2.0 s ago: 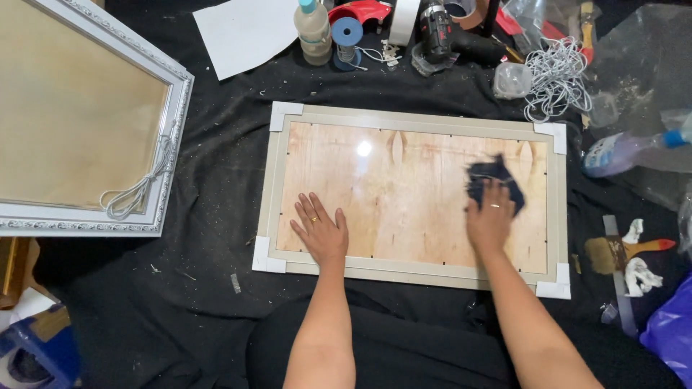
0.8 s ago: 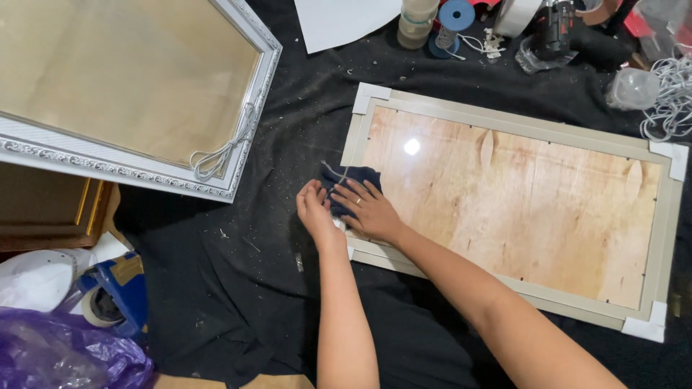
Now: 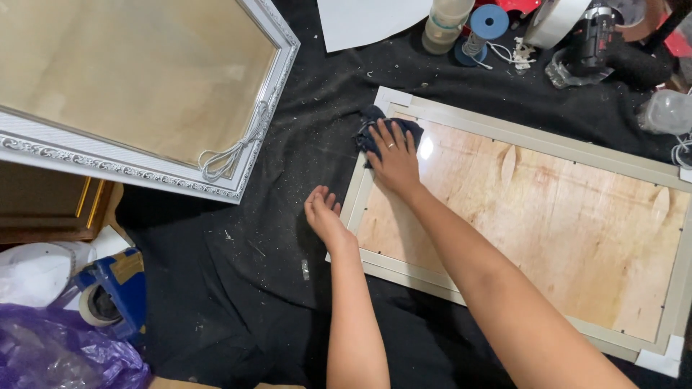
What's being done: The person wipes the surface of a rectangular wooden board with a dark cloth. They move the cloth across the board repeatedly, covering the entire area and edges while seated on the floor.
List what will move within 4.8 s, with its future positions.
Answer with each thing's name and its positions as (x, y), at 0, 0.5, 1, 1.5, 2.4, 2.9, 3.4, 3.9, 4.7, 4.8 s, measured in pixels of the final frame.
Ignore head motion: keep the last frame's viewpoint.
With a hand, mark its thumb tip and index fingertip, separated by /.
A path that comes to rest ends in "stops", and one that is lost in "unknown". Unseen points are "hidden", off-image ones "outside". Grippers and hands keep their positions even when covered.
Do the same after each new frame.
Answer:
dark navy cloth: (387, 134) (363, 235) (465, 273) (616, 314) (663, 267) (680, 265) (686, 196) (568, 153) (399, 97) (396, 103)
left hand: (317, 195)/(320, 187) (304, 201)/(309, 195) (353, 203)/(352, 202) (379, 213)/(371, 210) (491, 240)/(471, 213) (486, 239)/(469, 212) (489, 241)/(472, 213) (491, 243)/(474, 215) (479, 268)/(471, 238) (482, 268)/(470, 236)
right hand: (367, 153)/(369, 128) (345, 276)/(336, 251) (458, 305)/(450, 275) (589, 300)/(625, 308) (641, 249)/(684, 257) (644, 260)/(686, 264) (675, 183)/outside (533, 155)/(557, 136) (374, 115)/(382, 91) (374, 124)/(378, 99)

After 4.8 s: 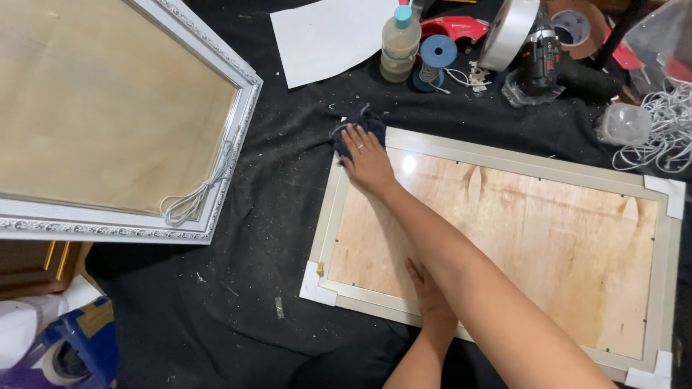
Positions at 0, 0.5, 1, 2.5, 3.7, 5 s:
dark navy cloth: (360, 133) (368, 129) (343, 147) (495, 279) (481, 309) (322, 284)
small tan scrap of tape: (320, 269) (320, 269) (320, 269) hidden (305, 232) (264, 225)
left hand: (462, 292)/(448, 259) (464, 290)/(449, 257) (460, 298)/(446, 260) (358, 262)/(357, 258) (303, 252)/(297, 237) (272, 258)/(267, 254)
right hand: (340, 155)/(342, 130) (351, 147)/(353, 124) (332, 171)/(329, 146) (507, 264)/(490, 265) (503, 298)/(485, 297) (333, 308)/(317, 287)

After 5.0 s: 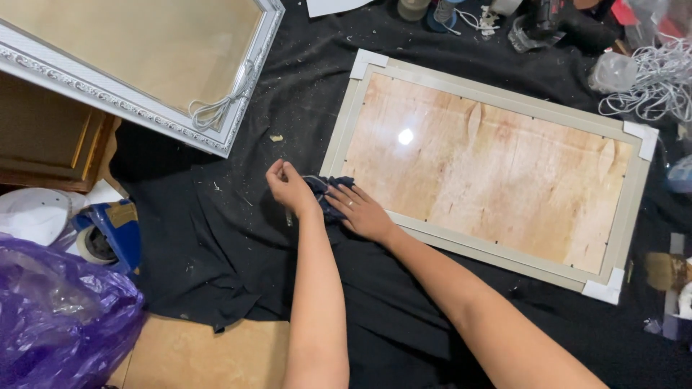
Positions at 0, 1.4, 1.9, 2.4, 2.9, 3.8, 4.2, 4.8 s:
dark navy cloth: (329, 196) (481, 204) (614, 236) (446, 171) (361, 148) (505, 144) (370, 104) (372, 66)
left hand: (286, 165)/(281, 162) (427, 203)/(388, 184) (417, 196)/(386, 180) (408, 165)/(389, 161) (362, 153)/(346, 147) (420, 174)/(401, 152) (416, 194)/(404, 172) (420, 181)/(405, 159)
right hand: (337, 218)/(324, 198) (460, 221)/(481, 200) (589, 230)/(623, 239) (424, 192)/(440, 169) (353, 174)/(353, 146) (475, 154)/(496, 135) (352, 132)/(347, 104) (361, 88)/(361, 60)

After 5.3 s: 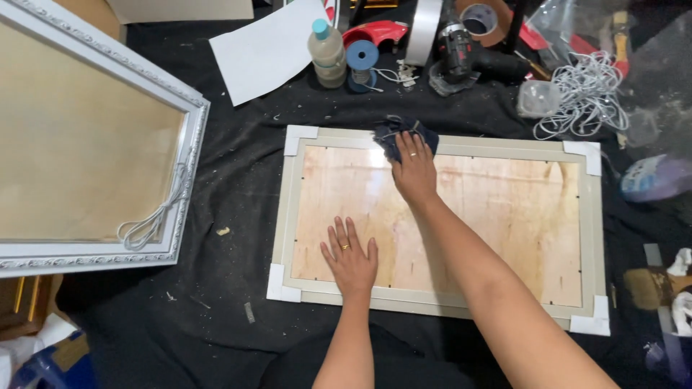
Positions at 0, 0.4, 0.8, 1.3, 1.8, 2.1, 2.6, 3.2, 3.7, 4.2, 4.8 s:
dark navy cloth: (405, 138) (537, 155) (560, 156) (580, 196) (573, 197) (581, 199) (592, 280) (566, 264) (393, 222) (522, 202) (328, 184)
left hand: (372, 241)/(348, 221) (371, 240)/(347, 219) (370, 239)/(347, 219) (369, 237)/(345, 218) (370, 237)/(346, 218) (371, 237)/(347, 219) (370, 239)/(347, 220) (373, 239)/(348, 220) (363, 240)/(347, 221) (367, 239)/(338, 223) (363, 245)/(335, 226)
right hand: (395, 161)/(396, 135) (520, 174)/(536, 152) (536, 165)/(551, 145) (559, 204)/(588, 190) (546, 193)/(567, 180) (553, 198)/(581, 184) (568, 278)/(599, 276) (531, 251)/(557, 246) (384, 250)/(375, 221) (495, 220)/(512, 199) (326, 212)/(316, 191)

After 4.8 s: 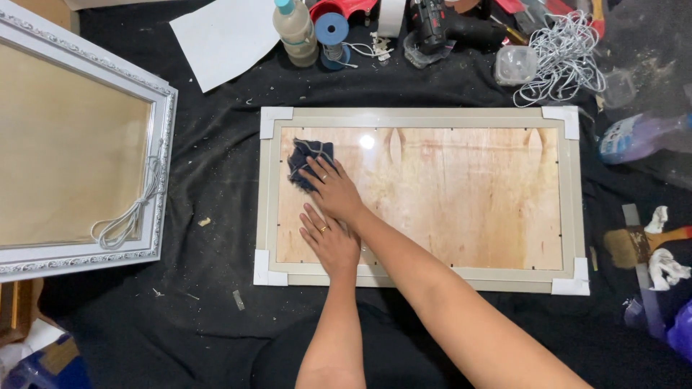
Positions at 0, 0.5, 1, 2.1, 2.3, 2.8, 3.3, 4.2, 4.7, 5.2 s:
dark navy cloth: (311, 163) (555, 143) (381, 141) (531, 202) (436, 200) (312, 218) (532, 225) (316, 240) (429, 247) (472, 250)
left hand: (350, 223)/(321, 206) (351, 218)/(321, 202) (351, 218)/(321, 203) (357, 215)/(322, 198) (304, 198)/(317, 191) (266, 239)/(276, 231) (285, 234)/(290, 231) (262, 228)/(273, 219) (306, 223)/(304, 219) (314, 232)/(306, 229)
right hand: (311, 192)/(299, 171) (535, 152)/(553, 143) (354, 166)/(356, 140) (497, 201)/(510, 191) (406, 216)/(415, 201) (304, 252)/(292, 227) (503, 232)/(527, 219) (301, 279)/(287, 258) (412, 272)/(421, 246) (441, 259)/(456, 242)

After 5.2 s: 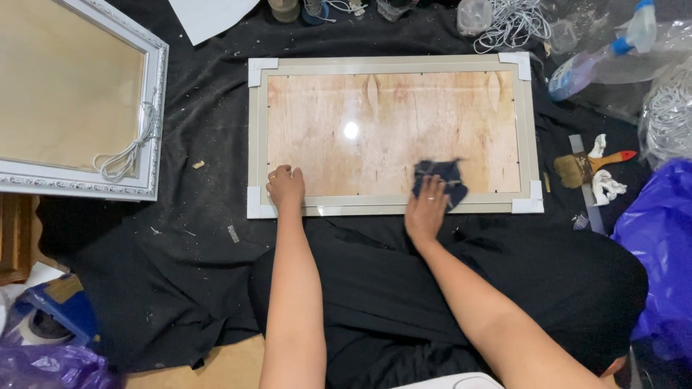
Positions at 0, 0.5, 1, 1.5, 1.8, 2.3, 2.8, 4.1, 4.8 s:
dark navy cloth: (440, 184) (509, 178) (526, 160) (383, 160) (301, 158) (383, 131) (461, 122) (519, 57) (365, 63)
left hand: (295, 170)/(288, 171) (300, 174)/(288, 172) (301, 175)/(283, 169) (300, 154)/(285, 152) (277, 146)/(271, 146) (290, 148)/(273, 143) (338, 151)/(315, 138) stops
right hand: (413, 195)/(426, 178) (485, 160)/(513, 169) (497, 155)/(524, 152) (370, 184)/(369, 157) (285, 197)/(275, 172) (387, 158)/(380, 131) (432, 132)/(447, 116) (526, 60)/(539, 61) (359, 82)/(368, 61)

